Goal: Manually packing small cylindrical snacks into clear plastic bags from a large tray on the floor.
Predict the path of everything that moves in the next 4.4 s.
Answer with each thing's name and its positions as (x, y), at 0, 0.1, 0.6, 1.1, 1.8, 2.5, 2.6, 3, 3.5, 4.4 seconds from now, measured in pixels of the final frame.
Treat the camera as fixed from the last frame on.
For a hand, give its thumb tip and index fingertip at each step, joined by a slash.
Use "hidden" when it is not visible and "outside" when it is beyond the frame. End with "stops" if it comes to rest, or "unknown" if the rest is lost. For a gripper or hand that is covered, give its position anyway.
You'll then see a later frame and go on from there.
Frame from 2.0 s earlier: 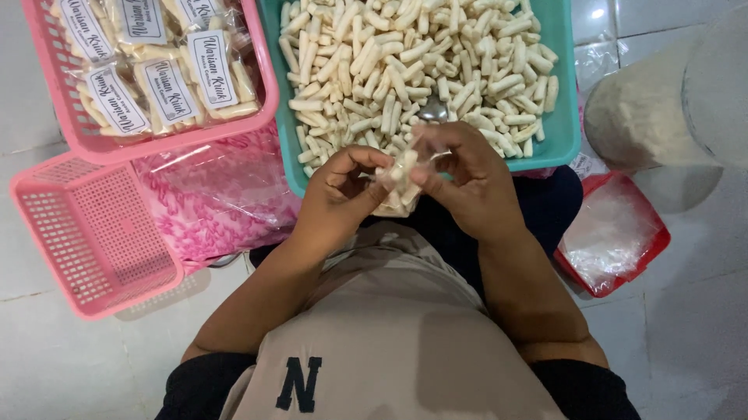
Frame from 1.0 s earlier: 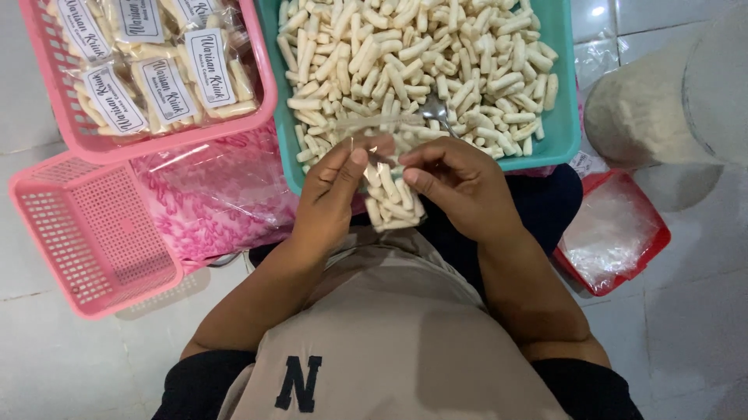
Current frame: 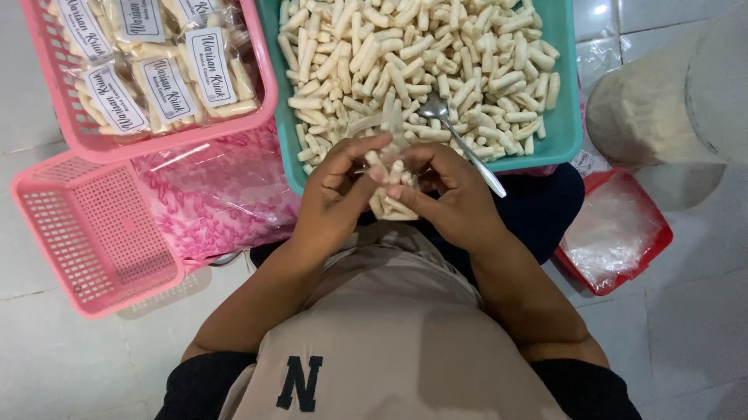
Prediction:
clear plastic bag of snacks: (393, 183) (395, 183) (396, 190) (397, 197) (393, 203) (399, 216) (412, 213) (443, 219) (472, 225) (475, 239)
left hand: (379, 168)/(386, 135) (387, 172)/(391, 138) (384, 171)/(387, 156) (385, 173)/(393, 171) (389, 172)/(390, 165) (400, 212)/(401, 188) (421, 237)/(421, 201) (449, 250)/(450, 229) (466, 256)/(466, 232) (476, 264)/(482, 242)
right hand: (390, 192)/(396, 161) (391, 195)/(396, 162) (411, 178)/(405, 167) (397, 186)/(405, 148) (404, 184)/(407, 160) (419, 200)/(424, 158) (433, 194)/(439, 157) (477, 200)/(484, 178) (523, 192)/(524, 173) (616, 158)/(617, 150)

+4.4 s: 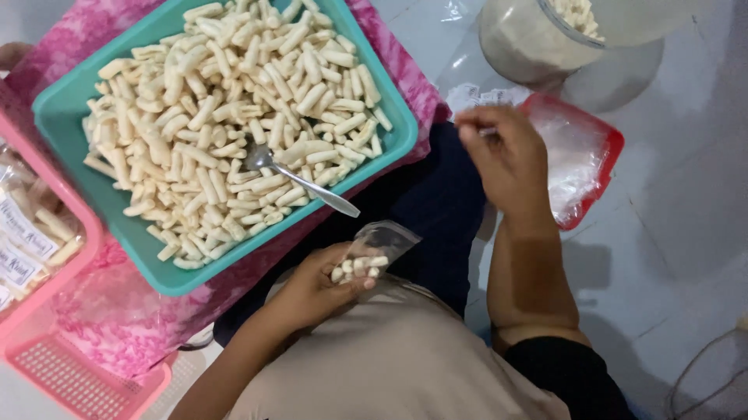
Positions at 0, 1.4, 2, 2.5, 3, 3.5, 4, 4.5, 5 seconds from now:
clear plastic bag of snacks: (368, 260) (355, 227) (350, 227) (351, 229) (353, 230) (331, 244) (183, 301) (179, 279) (219, 249)
white printed paper label: hidden hidden hidden hidden (465, 50) (466, 26) (328, 224) (297, 218) (260, 250)
bunch of white printed labels: (487, 99) (499, 66) (422, 56) (413, 68) stops
left hand: (375, 285)/(377, 259) (362, 253)/(365, 224) (356, 252)/(362, 230) (357, 255)/(364, 232) (358, 255)/(366, 231) (338, 285)/(347, 236) (175, 308)/(155, 270) (165, 281)/(159, 253) (198, 264)/(186, 247)
right hand: (461, 127)/(459, 118) (504, 75)/(519, 63) (432, 82)/(447, 32) (422, 73)/(435, 33) (450, 49)/(459, 28) (501, 19)/(515, 4) (347, 206)/(346, 187) (317, 207)/(316, 192) (284, 272)/(278, 237)

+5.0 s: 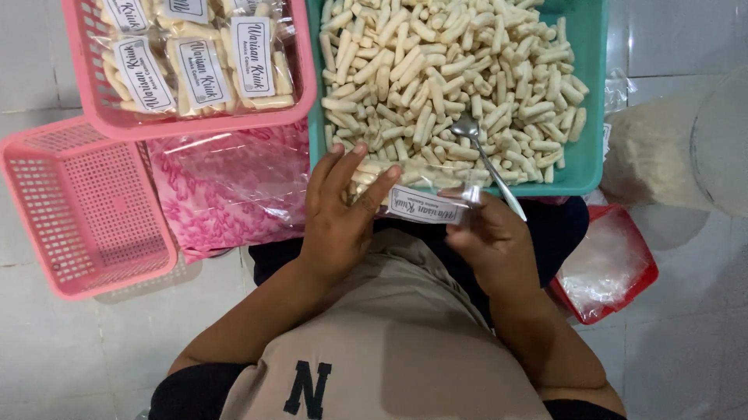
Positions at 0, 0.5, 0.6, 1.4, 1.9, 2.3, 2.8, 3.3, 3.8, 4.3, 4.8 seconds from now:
clear plastic bag of snacks: (403, 187) (416, 222) (414, 222) (419, 221) (418, 222) (421, 221) (423, 223) (421, 224) (420, 220) (420, 222) (418, 213)
white printed paper label: (428, 208) (446, 226) (439, 227) (428, 227) (425, 229) (428, 232) (428, 234) (419, 236) (417, 230) (411, 230) (405, 226)
left hand: (376, 189)/(399, 170) (382, 247)/(365, 162) (375, 236)/(372, 180) (378, 217)/(390, 180) (375, 212)/(389, 180) (375, 215)/(386, 184) (381, 214)/(393, 180) (404, 245)/(393, 183) (389, 223)/(394, 182) (392, 228)/(394, 185) (383, 224)/(381, 198)
right hand: (448, 238)/(449, 205) (476, 239)/(471, 223) (471, 240)/(466, 220) (452, 230)/(459, 203) (449, 234)/(448, 219) (450, 239)/(452, 219) (446, 238)/(456, 224) (448, 234)/(451, 225) (445, 237)/(452, 210) (443, 236)/(445, 228) (453, 247)/(492, 194)

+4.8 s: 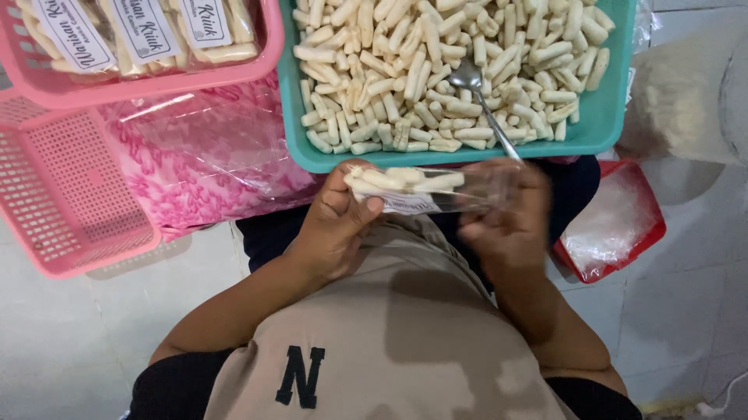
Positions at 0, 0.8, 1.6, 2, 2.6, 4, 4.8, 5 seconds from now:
clear plastic bag of snacks: (417, 189) (421, 201) (405, 198) (401, 200) (402, 220) (404, 246) (406, 245) (403, 240)
white printed paper label: (403, 203) (417, 211) (409, 211) (403, 213) (402, 235) (409, 261) stops
left hand: (378, 201)/(376, 171) (408, 223)/(404, 195) (410, 230)/(402, 191) (414, 234)/(406, 183) (403, 221)/(395, 216) (395, 220)/(390, 225) (392, 227)/(393, 216) (397, 243)/(395, 212)
right hand: (457, 228)/(503, 167) (415, 237)/(422, 187) (420, 225)/(428, 200) (420, 221)/(423, 205) (420, 225)/(418, 207) (418, 235)/(417, 203) (416, 236)/(416, 220) (423, 228)/(421, 212)

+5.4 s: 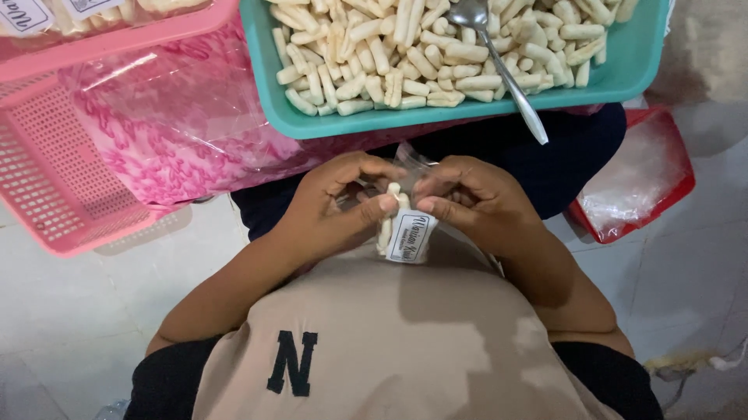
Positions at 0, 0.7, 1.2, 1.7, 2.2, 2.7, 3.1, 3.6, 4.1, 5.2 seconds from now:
clear plastic bag of snacks: (406, 213) (405, 218) (414, 199) (416, 202) (417, 210) (416, 219) (416, 226) (417, 229) (424, 217) (403, 209)
white printed paper label: (410, 236) (412, 237) (409, 220) (410, 216) (415, 225) (414, 234) (413, 239) (414, 240) (412, 234) (390, 225)
left hand: (398, 198)/(401, 173) (403, 199)/(399, 193) (400, 220)/(410, 193) (403, 213)/(407, 193) (397, 214)/(409, 200) (396, 222)/(402, 206) (401, 227)/(409, 198) (402, 213)/(411, 200) (400, 214)/(405, 199) (395, 203)/(393, 189)
right hand: (422, 203)/(421, 188) (419, 212)/(416, 193) (433, 202)/(441, 148) (435, 184)/(443, 166) (434, 187)/(443, 177) (434, 199)/(433, 189) (432, 203)/(436, 197) (449, 208)/(444, 205) (474, 189)/(480, 150) (438, 226)/(436, 195)

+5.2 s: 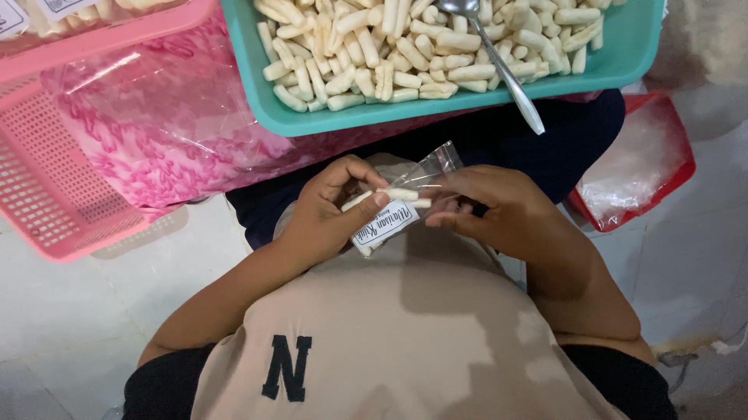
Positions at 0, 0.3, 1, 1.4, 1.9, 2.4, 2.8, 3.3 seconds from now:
clear plastic bag of snacks: (397, 207) (398, 207) (396, 211) (390, 214) (389, 218) (402, 203) (392, 195) (381, 173)
left hand: (389, 200)/(387, 186) (388, 198)/(384, 188) (388, 207)/(389, 194) (389, 228)/(389, 182) (392, 225)/(394, 207) (385, 216)/(390, 193) (380, 192)/(379, 184) (364, 181)/(357, 182)
right hand: (433, 223)/(430, 191) (428, 222)/(424, 201) (428, 201)/(417, 197) (427, 216)/(422, 203) (426, 222)/(415, 217) (431, 194)/(428, 180) (420, 186)/(413, 141) (415, 181)/(417, 135)

